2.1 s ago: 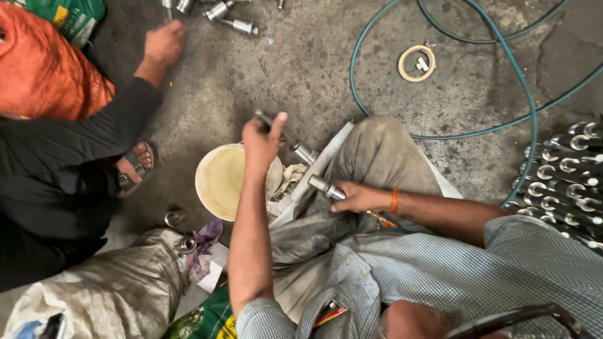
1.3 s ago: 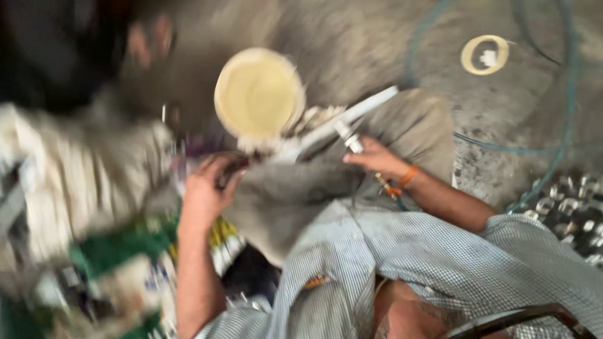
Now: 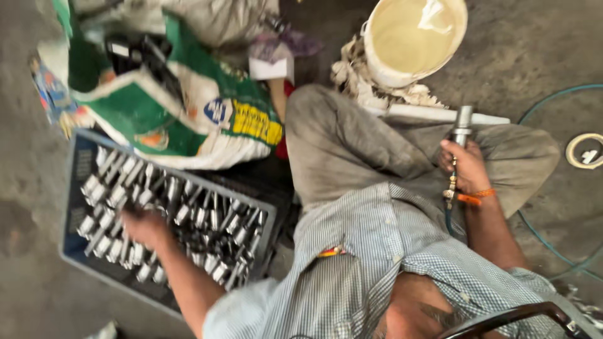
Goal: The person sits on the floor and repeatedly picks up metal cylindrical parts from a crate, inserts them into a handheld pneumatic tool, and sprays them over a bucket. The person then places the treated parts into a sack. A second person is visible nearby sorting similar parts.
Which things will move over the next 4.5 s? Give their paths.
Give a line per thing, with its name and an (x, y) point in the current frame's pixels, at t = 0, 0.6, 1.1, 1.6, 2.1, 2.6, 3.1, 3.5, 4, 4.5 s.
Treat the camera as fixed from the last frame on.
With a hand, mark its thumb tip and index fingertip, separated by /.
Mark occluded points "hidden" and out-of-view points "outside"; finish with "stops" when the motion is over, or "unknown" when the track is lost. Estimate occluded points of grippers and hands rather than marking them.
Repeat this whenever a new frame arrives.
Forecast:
pneumatic tool with orange valve and teal hose: (462, 135) (424, 173) (414, 165) (414, 166) (411, 170) (444, 145) (495, 142) (456, 155) (421, 122) (418, 106)
steel cylindrical part with stem: hidden (347, 129) (384, 135) (381, 137) (377, 146) (442, 92) (546, 102) (464, 101) (411, 65) (404, 56)
left hand: (135, 204)/(126, 198) (326, 119)/(317, 105) (367, 113)/(363, 112) (347, 113)/(343, 114) (349, 119)/(343, 119) (406, 152)/(414, 122) (460, 177)/(449, 171) (451, 139)/(467, 131) (421, 81)/(431, 104) (413, 71)/(428, 92)
right hand: (444, 144)/(450, 146) (410, 179)/(417, 153) (401, 176)/(408, 160) (400, 178)/(403, 162) (398, 182)/(404, 171) (429, 149)/(431, 149) (483, 135)/(480, 141) (439, 159)/(443, 169) (414, 150)/(436, 127) (407, 148)/(424, 105)

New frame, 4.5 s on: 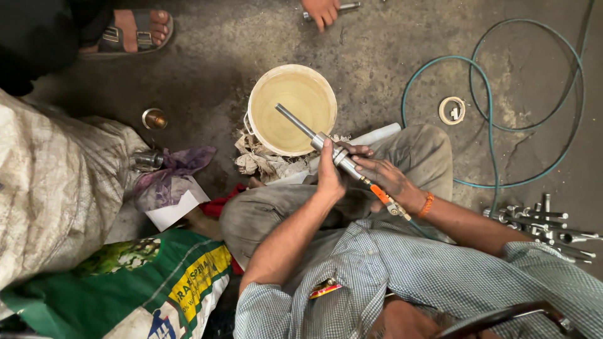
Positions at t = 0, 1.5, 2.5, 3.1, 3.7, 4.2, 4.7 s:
pneumatic tool with orange valve and teal hose: (351, 169) (358, 129) (337, 115) (322, 110) (340, 129) (332, 164) (408, 223)
steel cylindrical part with stem: (312, 135) (310, 116) (295, 111) (284, 112) (294, 118) (290, 127) (377, 176)
left hand: (326, 140)/(349, 151) (333, 141)/(346, 130) (321, 135)/(331, 114) (311, 131)/(319, 112) (301, 135)/(320, 120) (297, 130)/(318, 136) (402, 219)/(411, 198)
right hand: (371, 210)/(358, 168) (409, 131)/(376, 124) (384, 106)/(346, 120) (360, 97)/(333, 113) (379, 129)/(360, 118) (376, 187)/(396, 176) (411, 222)/(379, 233)

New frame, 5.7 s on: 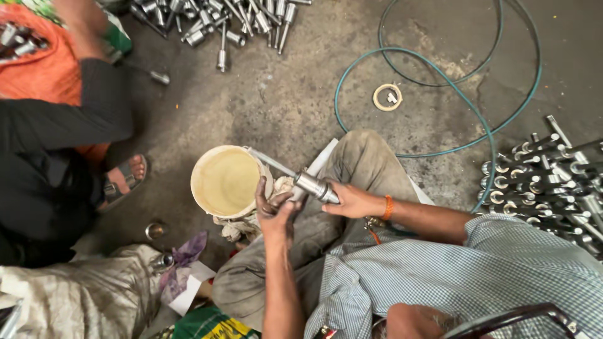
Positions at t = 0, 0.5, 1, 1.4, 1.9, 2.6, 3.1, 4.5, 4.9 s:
pneumatic tool with orange valve and teal hose: (333, 197) (330, 156) (315, 116) (322, 111) (326, 120) (317, 129) (306, 241) (338, 232) (336, 229)
steel cylindrical part with stem: (294, 175) (307, 123) hidden hidden hidden hidden hidden hidden hidden
steel cylindrical part with stem: hidden hidden hidden hidden hidden hidden outside (287, 247) (286, 234)
left hand: (293, 202)/(267, 182) (240, 226)/(229, 206) (259, 288)/(242, 275) outside outside outside outside (246, 262)/(238, 250) (240, 253)/(239, 246)
right hand: (326, 210)/(322, 187) (316, 161)/(323, 147) (297, 119)/(306, 119) (309, 113)/(320, 115) (302, 111)/(310, 121) (311, 133)/(318, 135) (305, 259)/(289, 234) (338, 250)/(336, 234) (336, 249)/(326, 238)

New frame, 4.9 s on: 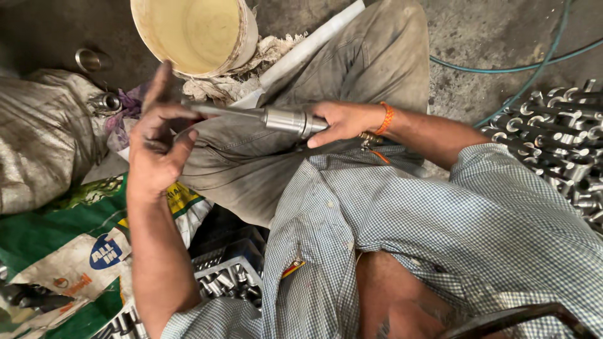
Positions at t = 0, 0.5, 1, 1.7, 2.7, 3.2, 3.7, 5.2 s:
pneumatic tool with orange valve and teal hose: (319, 125) (343, 49) (344, 73) (273, 71) (257, 56) (256, 35) (239, 14) outside
steel cylindrical part with stem: (259, 115) outside (315, 3) (222, 28) (204, 27) (202, 17) (188, 8) (177, 6)
left hand: (196, 129)/(194, 121) (369, 140)/(361, 120) (317, 84)/(322, 61) (254, 45)/(279, 52) (224, 36)/(273, 27) (222, 36)/(265, 17) (216, 33)/(245, 18) (201, 14)/outside
right hand: (312, 148)/(305, 132) (326, 59)/(326, 48) (332, 85)/(344, 93) (292, 108)/(280, 67) (275, 94)/(264, 49) (285, 45)/(273, 27) (276, 0)/(255, 19) outside

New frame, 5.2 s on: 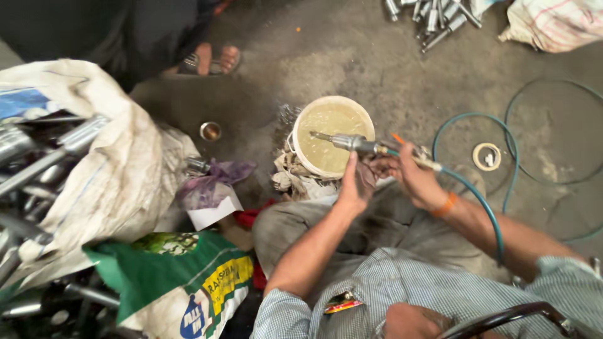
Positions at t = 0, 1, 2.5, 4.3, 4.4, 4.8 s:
pneumatic tool with orange valve and teal hose: (374, 148) (439, 229) (442, 193) (444, 156) stops
steel cylindrical part with stem: (335, 139) (426, 170) (436, 147) hidden hidden hidden
left hand: (353, 150)/(378, 149) (447, 217)/(455, 207) (393, 195)/(380, 172) outside outside outside
right hand: (407, 146)/(382, 147) (459, 221)/(423, 233) (429, 190)/(429, 187) (425, 125)/(432, 138) (424, 127)/(431, 139) (425, 128)/(428, 141)

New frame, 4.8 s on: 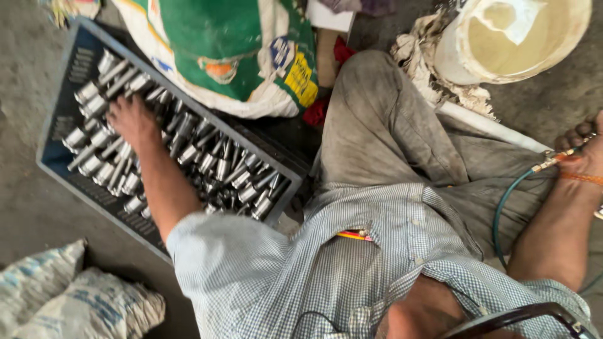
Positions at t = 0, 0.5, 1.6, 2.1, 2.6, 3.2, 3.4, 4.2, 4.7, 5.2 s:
pneumatic tool with orange valve and teal hose: (584, 141) (508, 141) (468, 179) (466, 195) (513, 167) (553, 186) (543, 199) (488, 132) (496, 117) (500, 118)
steel cylindrical part with stem: hidden (197, 177) (491, 122) (481, 142) (563, 112) outside outside (500, 73) (498, 58) (500, 59)
left hand: (136, 97)/(130, 86) (209, 172)/(209, 154) (496, 131)/(512, 82) (536, 116)/(524, 49) (513, 204)/(537, 165) (510, 206)/(495, 203) (496, 192)/(499, 179) (507, 104)/(507, 127) (503, 85)/(514, 112) (506, 78)/(527, 107)
right hand: outside/(595, 116) (490, 142)/(492, 141) (448, 183)/(456, 163) (441, 198)/(447, 176) (494, 161)/(497, 158) (537, 175)/(537, 177) (522, 192)/(522, 188) (462, 161)/(498, 140) (475, 152)/(504, 114) (493, 153)/(508, 116)

